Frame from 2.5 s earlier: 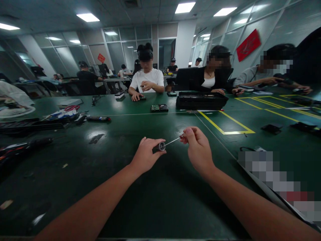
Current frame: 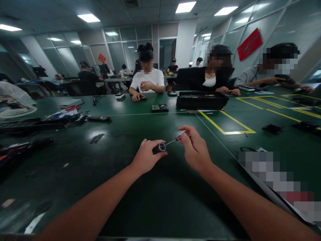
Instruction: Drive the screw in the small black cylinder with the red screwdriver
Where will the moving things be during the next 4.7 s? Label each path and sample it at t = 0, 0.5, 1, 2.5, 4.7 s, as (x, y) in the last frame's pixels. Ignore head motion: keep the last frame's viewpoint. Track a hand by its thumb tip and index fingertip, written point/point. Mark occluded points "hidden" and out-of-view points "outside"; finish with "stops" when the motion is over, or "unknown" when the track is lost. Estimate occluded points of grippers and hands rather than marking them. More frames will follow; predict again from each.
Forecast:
small black cylinder with silver rim: (160, 148) (161, 150) (159, 147) (184, 162) hidden
red-handled screwdriver: (178, 138) (179, 137) (179, 137) (187, 132) (182, 135)
left hand: (166, 153)/(165, 143) (165, 153)/(167, 143) (163, 151)/(164, 142) (185, 166)/(185, 163) unknown
right hand: (182, 133)/(177, 130) (184, 128)/(180, 133) (185, 130)/(181, 133) (194, 130)/(191, 129) (187, 132)/(183, 132)

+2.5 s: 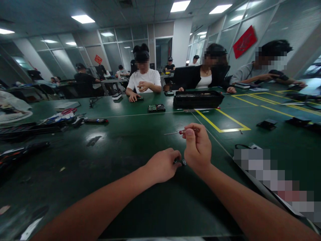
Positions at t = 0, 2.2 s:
right hand: (188, 130)/(185, 129) (181, 132)/(177, 133)

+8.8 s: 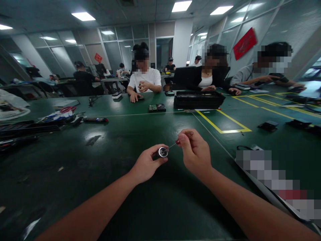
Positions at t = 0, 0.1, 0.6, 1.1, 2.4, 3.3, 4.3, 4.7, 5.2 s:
left hand: (167, 160)/(169, 148) (167, 160)/(169, 147) (163, 154)/(164, 143) (162, 155)/(164, 144) (162, 154)/(164, 142) stops
right hand: (181, 134)/(178, 138) (181, 134)/(178, 137) (179, 136)/(176, 131) (178, 134)/(173, 134) (182, 130)/(179, 134) (178, 135)/(173, 131) (180, 129)/(177, 134) (182, 129)/(179, 134) (180, 133)/(178, 137)

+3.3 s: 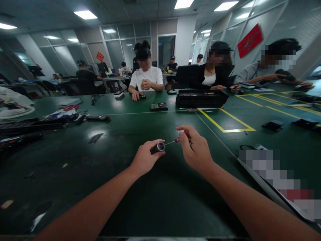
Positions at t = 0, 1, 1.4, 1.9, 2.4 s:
right hand: (181, 133)/(176, 130) (183, 127)/(180, 132) (184, 127)/(181, 132) (183, 132)/(180, 135) (180, 133)/(178, 136)

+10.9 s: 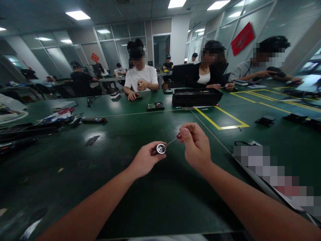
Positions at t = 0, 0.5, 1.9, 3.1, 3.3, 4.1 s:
small black cylinder with silver rim: (160, 149) (158, 148) (154, 147) stops
red-handled screwdriver: (179, 136) (175, 137) (171, 141) stops
left hand: (166, 157)/(167, 144) (165, 154)/(164, 142) (159, 151)/(160, 140) stops
right hand: (182, 129)/(179, 132) (176, 130)/(177, 133) (174, 135)/(171, 129) (170, 134)/(170, 136) (174, 135)/(170, 135) (173, 133)/(170, 130)

